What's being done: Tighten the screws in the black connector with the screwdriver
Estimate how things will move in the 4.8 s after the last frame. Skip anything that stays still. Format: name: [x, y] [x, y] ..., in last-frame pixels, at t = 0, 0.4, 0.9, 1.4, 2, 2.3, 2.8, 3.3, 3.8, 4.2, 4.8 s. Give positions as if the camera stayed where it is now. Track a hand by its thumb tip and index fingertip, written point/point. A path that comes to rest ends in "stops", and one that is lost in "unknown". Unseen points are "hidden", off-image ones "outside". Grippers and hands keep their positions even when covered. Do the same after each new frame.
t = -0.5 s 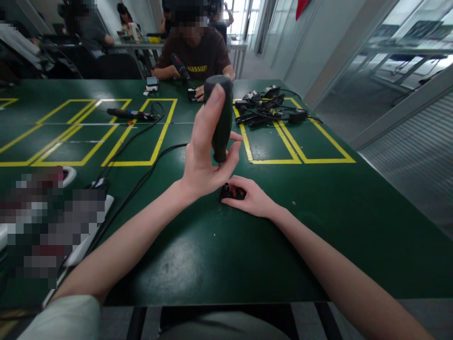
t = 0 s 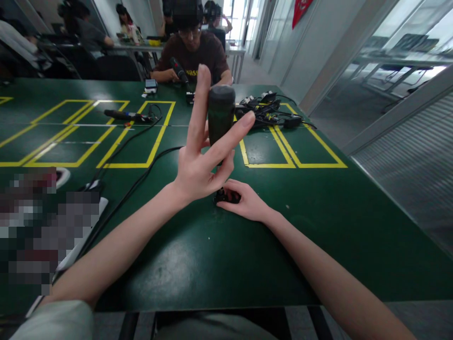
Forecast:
dark green-handled screwdriver: [221, 137] [221, 135] [222, 145] [229, 141] [233, 135] [230, 136] [230, 138] [223, 138] [221, 137] [220, 135] [224, 132]
left hand: [227, 150]/[259, 112] [244, 157]/[277, 130] [238, 150]/[275, 128] [232, 151]/[273, 148] [240, 162]/[238, 127] [238, 161]/[218, 119] [239, 158]/[213, 86] [244, 155]/[222, 81] [237, 157]/[228, 88] [234, 153]/[230, 92] [234, 153]/[239, 87]

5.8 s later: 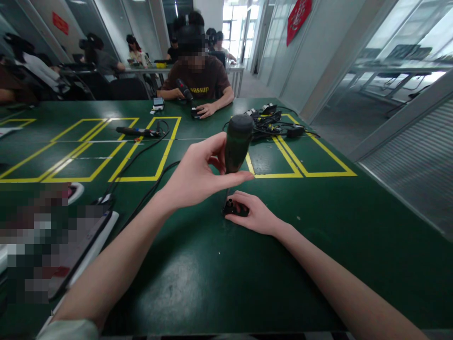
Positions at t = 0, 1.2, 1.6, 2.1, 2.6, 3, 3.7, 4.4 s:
dark green-handled screwdriver: [235, 157] [223, 156] [232, 159] [227, 155] [217, 158] [222, 162] [213, 160] [215, 175]
black connector: [236, 209] [236, 208] [237, 209] [237, 208] [235, 210] [234, 214] [230, 219] [232, 219]
left hand: [256, 178]/[238, 166] [241, 166]/[227, 182] [246, 173]/[246, 174] [238, 167]/[231, 179] [221, 171]/[234, 175] [228, 184]/[237, 169] [219, 194]/[230, 200] [225, 205]/[230, 205]
right hand: [225, 216]/[225, 206] [226, 216]/[225, 206] [225, 215]/[230, 212] [224, 216]/[223, 206] [226, 216]/[225, 208] [224, 220]/[220, 207] [220, 228]/[218, 217] [222, 227]/[215, 214]

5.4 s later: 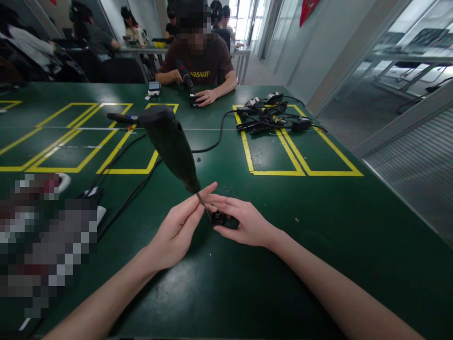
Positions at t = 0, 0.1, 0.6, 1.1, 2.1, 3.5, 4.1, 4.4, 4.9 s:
dark green-handled screwdriver: [183, 164] [189, 166] [202, 174] [187, 159] [182, 149] [169, 183] [182, 164] [181, 161] [199, 158]
left hand: [204, 208]/[224, 194] [207, 208]/[226, 201] [214, 214]/[221, 212] [207, 206]/[216, 209] [209, 202]/[214, 197] [215, 218]/[217, 215] [208, 207]/[216, 201] [203, 205]/[215, 197] [209, 207]/[214, 198]

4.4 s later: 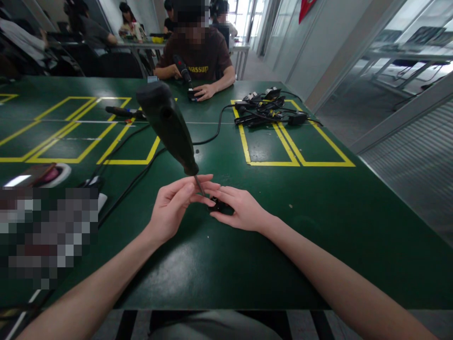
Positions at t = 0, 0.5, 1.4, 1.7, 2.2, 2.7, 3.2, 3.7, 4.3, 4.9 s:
dark green-handled screwdriver: [179, 144] [196, 142] [210, 145] [209, 145] [213, 143] [204, 139] [206, 140] [206, 140] [199, 136] [203, 138]
left hand: [200, 185]/[212, 180] [206, 188]/[211, 180] [209, 191]/[210, 184] [210, 191]/[210, 185] [214, 193]/[214, 189] [210, 190]/[213, 188] stops

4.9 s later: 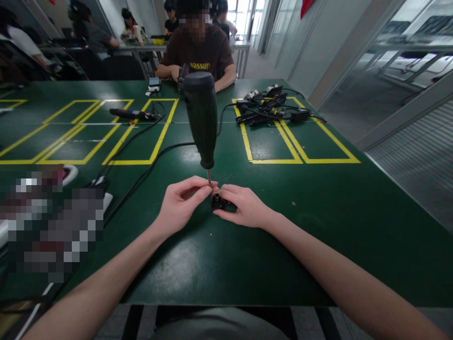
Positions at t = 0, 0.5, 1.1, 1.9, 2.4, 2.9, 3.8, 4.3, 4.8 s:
left hand: [212, 188]/[215, 188] [214, 189]/[215, 189] [214, 190]/[215, 188] [212, 191]/[213, 187] [210, 198]/[217, 168] [208, 197]/[212, 161] [210, 196]/[213, 162] stops

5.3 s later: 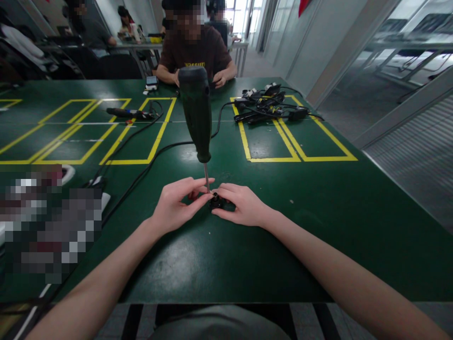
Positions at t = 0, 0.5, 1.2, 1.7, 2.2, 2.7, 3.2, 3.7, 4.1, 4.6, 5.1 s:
dark green-handled screwdriver: [200, 129] [203, 133] [203, 130] [209, 130] [196, 129] [204, 134] [202, 131] [205, 131] [203, 132] [196, 130] [188, 130]
left hand: [211, 196]/[215, 182] [215, 198]/[212, 191] [210, 194]/[217, 177] [212, 195]/[212, 187] [208, 192]/[213, 185] [209, 192]/[212, 190] [210, 192]/[210, 191] [210, 192]/[210, 191] [212, 192]/[208, 192] [208, 191]/[215, 184] [205, 189]/[218, 182]

